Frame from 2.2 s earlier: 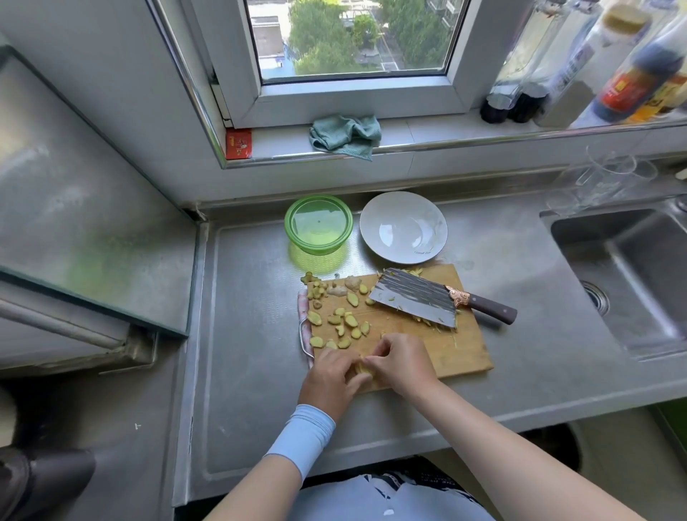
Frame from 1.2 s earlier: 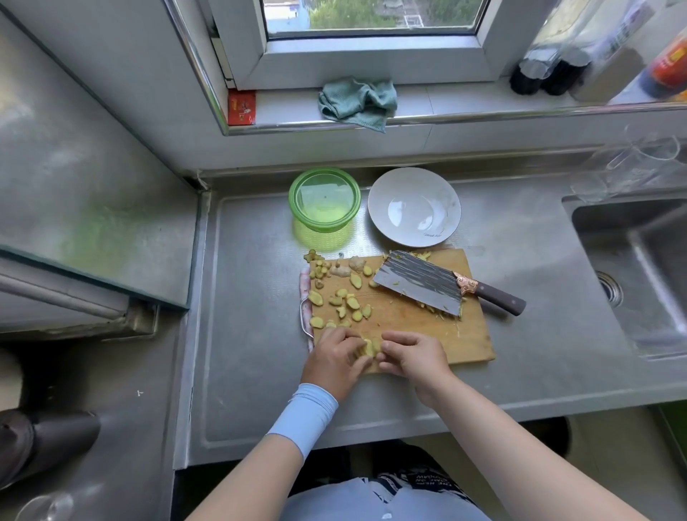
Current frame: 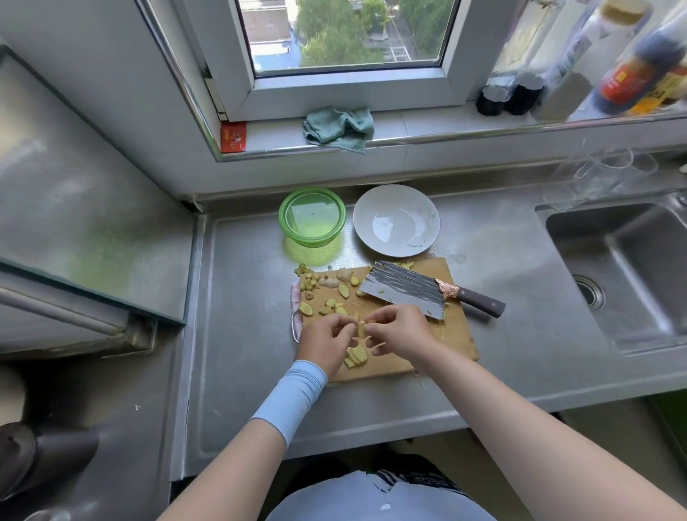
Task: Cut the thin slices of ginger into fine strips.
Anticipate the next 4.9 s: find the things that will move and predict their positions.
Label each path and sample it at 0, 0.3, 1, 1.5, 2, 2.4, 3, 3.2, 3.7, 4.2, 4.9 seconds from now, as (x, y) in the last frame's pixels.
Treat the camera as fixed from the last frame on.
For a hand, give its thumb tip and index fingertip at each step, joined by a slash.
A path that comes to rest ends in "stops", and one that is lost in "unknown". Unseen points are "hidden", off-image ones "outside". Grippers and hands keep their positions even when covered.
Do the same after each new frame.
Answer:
thin ginger slice: (307, 332) (307, 332) (307, 332) (307, 332) (307, 332) (306, 333) (337, 334) (340, 339) (368, 337) (370, 347) hidden
thin ginger slice: (319, 336) (319, 336) (319, 336) (319, 336) (319, 336) (323, 333) (369, 351) (369, 350) hidden hidden hidden
left hand: (350, 327)/(355, 325) (356, 356)/(355, 356) (349, 356)/(354, 360) (345, 357)/(354, 361) (300, 336)/(307, 321) (305, 336)/(307, 331) (339, 340)/(339, 339) (341, 344)/(339, 343) (372, 342)/(368, 340) (363, 361)/(365, 357) (302, 313)/(307, 298)
right hand: (367, 331)/(368, 327) (367, 351)/(366, 352) (371, 347)/(367, 344) (367, 352)/(366, 348) (337, 324)/(332, 317) (325, 331)/(323, 328) (372, 350)/(374, 346) (367, 350)/(369, 345) (372, 337)/(370, 339) (372, 351)/(378, 345) (335, 286)/(347, 279)

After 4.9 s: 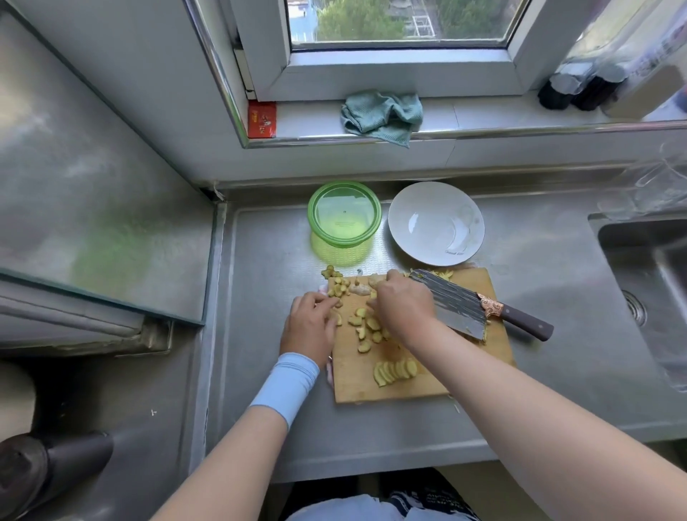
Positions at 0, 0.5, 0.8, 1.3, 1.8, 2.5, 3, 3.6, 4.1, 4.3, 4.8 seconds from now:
overlapping stack of ginger slices: (395, 371) (395, 371) (395, 371) (395, 371) (395, 371) (410, 360) (410, 361) (400, 368) stops
thin ginger slice: (338, 319) (333, 319) (360, 332) (399, 346) (427, 345) (417, 363) hidden hidden hidden hidden hidden
thin ginger slice: (372, 302) (376, 297) (414, 365) (412, 366) hidden hidden hidden hidden hidden hidden hidden
left hand: (330, 322)/(336, 305) (335, 323)/(331, 317) (359, 332)/(365, 328) (395, 347)/(404, 345) (425, 343)/(427, 331) (405, 378)/(406, 372) (414, 371)/(405, 372) (370, 319)/(368, 316) (355, 290)/(353, 285) (348, 294)/(347, 290) (388, 337)/(385, 334)
right hand: (368, 295)/(381, 287) (376, 301)/(382, 299) (414, 363)/(416, 363) (412, 366)/(417, 363) (430, 356)/(430, 355) (423, 368)/(426, 369) (422, 356)/(420, 360) (396, 300)/(387, 303) (359, 295)/(359, 291) (382, 302)/(382, 299) (420, 364)/(421, 360)

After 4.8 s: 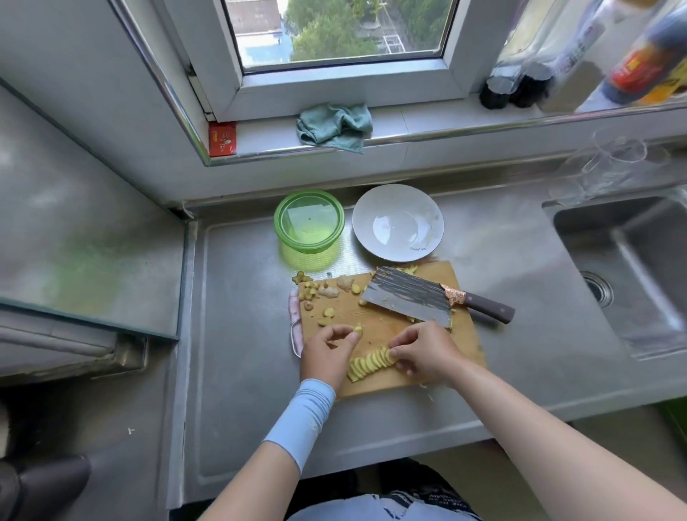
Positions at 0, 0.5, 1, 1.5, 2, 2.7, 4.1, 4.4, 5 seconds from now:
overlapping stack of ginger slices: (370, 363) (370, 363) (384, 357) (380, 365) (380, 365) (380, 365) (380, 365) (391, 352) (375, 361)
left hand: (357, 333)/(354, 331) (391, 345)/(390, 344) (393, 372)/(389, 357) (354, 301)/(353, 280) (363, 301)/(360, 295) (327, 311)/(328, 300) (401, 342)/(396, 330) (399, 358)/(393, 349) (331, 334)/(332, 317)
right hand: (391, 356)/(392, 353) (395, 347)/(393, 345) (399, 352)/(397, 350) (375, 308)/(374, 266) (388, 307)/(385, 258) (358, 291)/(359, 295) (409, 346)/(409, 348) (408, 350)/(410, 351) (370, 295)/(350, 282)

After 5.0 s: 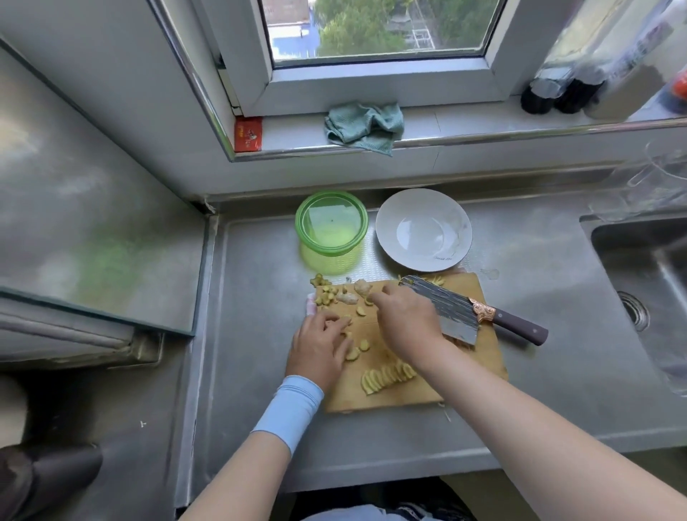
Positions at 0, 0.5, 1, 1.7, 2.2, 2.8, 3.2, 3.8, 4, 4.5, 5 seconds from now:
overlapping stack of ginger slices: (388, 376) (388, 376) (388, 376) (405, 368) (416, 363) (407, 368) (397, 371) stops
left hand: (345, 342)/(348, 325) (343, 329)/(345, 323) (354, 349)/(355, 346) (431, 361)/(429, 362) (424, 378)/(422, 362) (405, 351)/(398, 335) (341, 323)/(338, 326) (375, 341)/(377, 337) (397, 351)/(401, 344) (388, 351)/(389, 347) (333, 334)/(331, 327)
right hand: (389, 306)/(368, 290) (379, 310)/(368, 306) (431, 355)/(424, 352) (436, 352)/(427, 354) (433, 358)/(425, 358) (424, 346)/(419, 341) (359, 320)/(341, 313) (428, 352)/(431, 352) (431, 362)/(434, 363) (402, 335)/(399, 331) (346, 300)/(339, 301)

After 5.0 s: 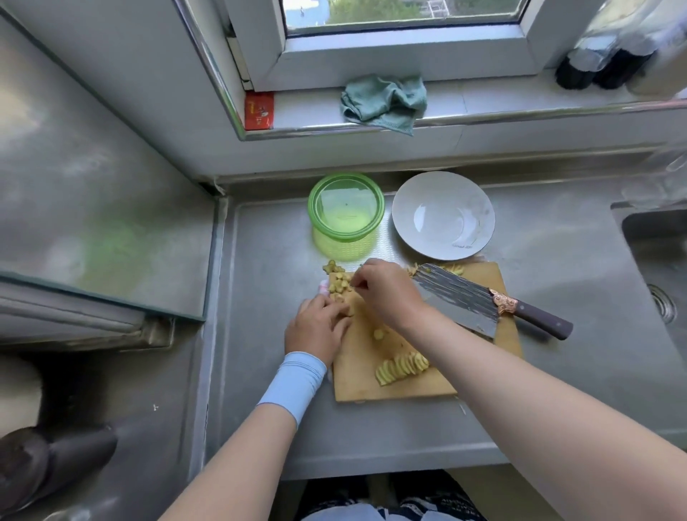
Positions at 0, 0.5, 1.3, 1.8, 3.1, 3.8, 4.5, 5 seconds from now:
cleaver with dark handle: (478, 301) (478, 301) (478, 301) (478, 301) (478, 301) (467, 303) (473, 299) (469, 336)
overlapping stack of ginger slices: (401, 367) (401, 367) (401, 367) (401, 367) (490, 370) (600, 430) stops
left hand: (347, 323)/(345, 316) (332, 317)/(338, 317) (441, 342)/(448, 336) (421, 338)/(433, 331) (448, 371)/(444, 355) (441, 338)/(429, 325) (355, 302)/(360, 291) (444, 361)/(450, 359)
right hand: (361, 289)/(354, 290) (370, 336)/(370, 329) (467, 358)/(458, 340) (452, 355)/(448, 349) (460, 355)/(455, 355) (483, 312)/(477, 309) (517, 323)/(515, 314) (494, 367)/(482, 340)

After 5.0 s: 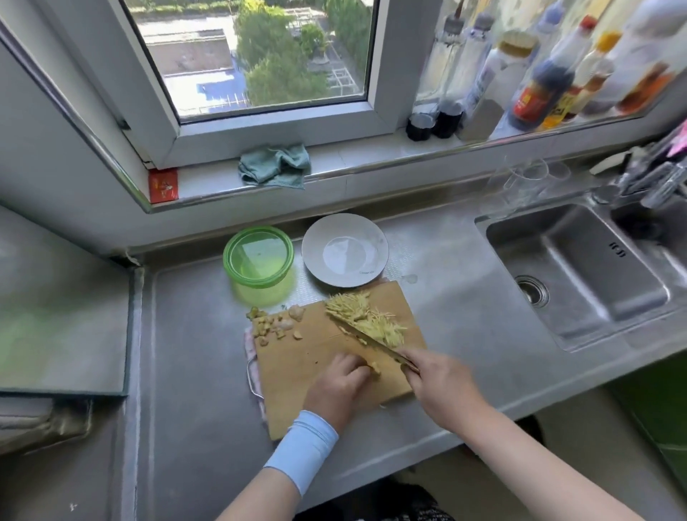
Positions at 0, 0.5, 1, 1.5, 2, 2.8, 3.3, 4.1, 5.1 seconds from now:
cleaver with dark handle: (381, 347) (375, 365) (372, 364) (375, 367) (369, 365) (370, 363) (375, 366) stops
right hand: (401, 368)/(389, 348) (407, 386)/(391, 360) (405, 382)/(387, 364) (412, 388)/(395, 374) (405, 383)/(393, 378) (404, 384)/(397, 381) (409, 390)/(400, 380) (410, 391)/(401, 380) (409, 391)/(404, 385)

